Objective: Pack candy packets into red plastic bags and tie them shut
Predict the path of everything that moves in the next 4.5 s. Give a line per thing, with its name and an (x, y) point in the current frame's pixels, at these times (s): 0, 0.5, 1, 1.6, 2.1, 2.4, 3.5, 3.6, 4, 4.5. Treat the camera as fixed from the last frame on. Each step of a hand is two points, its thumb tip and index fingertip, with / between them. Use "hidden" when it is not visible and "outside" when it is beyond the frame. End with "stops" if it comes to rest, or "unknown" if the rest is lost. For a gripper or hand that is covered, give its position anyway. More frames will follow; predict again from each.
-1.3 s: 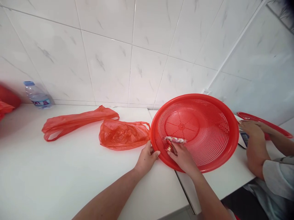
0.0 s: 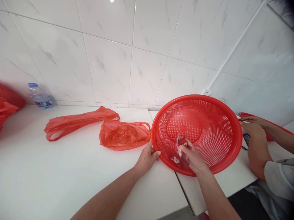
red plastic colander basket: (197, 134) (192, 134) (200, 138) (191, 138) stops
bunch of red and white candy packets: (181, 153) (174, 149) (174, 153) (148, 133) (124, 134) stops
beige candy packet: hidden hidden hidden hidden hidden (132, 136) (133, 135) (128, 136) (120, 143) (114, 138)
left hand: (161, 151)/(159, 143) (163, 152)/(160, 144) (167, 150)/(165, 146) (165, 154)/(166, 152) (111, 139)/(116, 134) (112, 143)/(109, 127) (115, 142)/(116, 134) (123, 144)/(119, 129) (120, 143)/(115, 131) (112, 139)/(111, 136)
right hand: (180, 145)/(178, 139) (174, 153)/(176, 153) (175, 158)/(174, 155) (146, 137)/(146, 133) (126, 133)/(126, 127) (135, 141)/(132, 133) (135, 141)/(135, 130) (131, 142)/(131, 131) (127, 149)/(125, 136) (130, 151)/(128, 155)

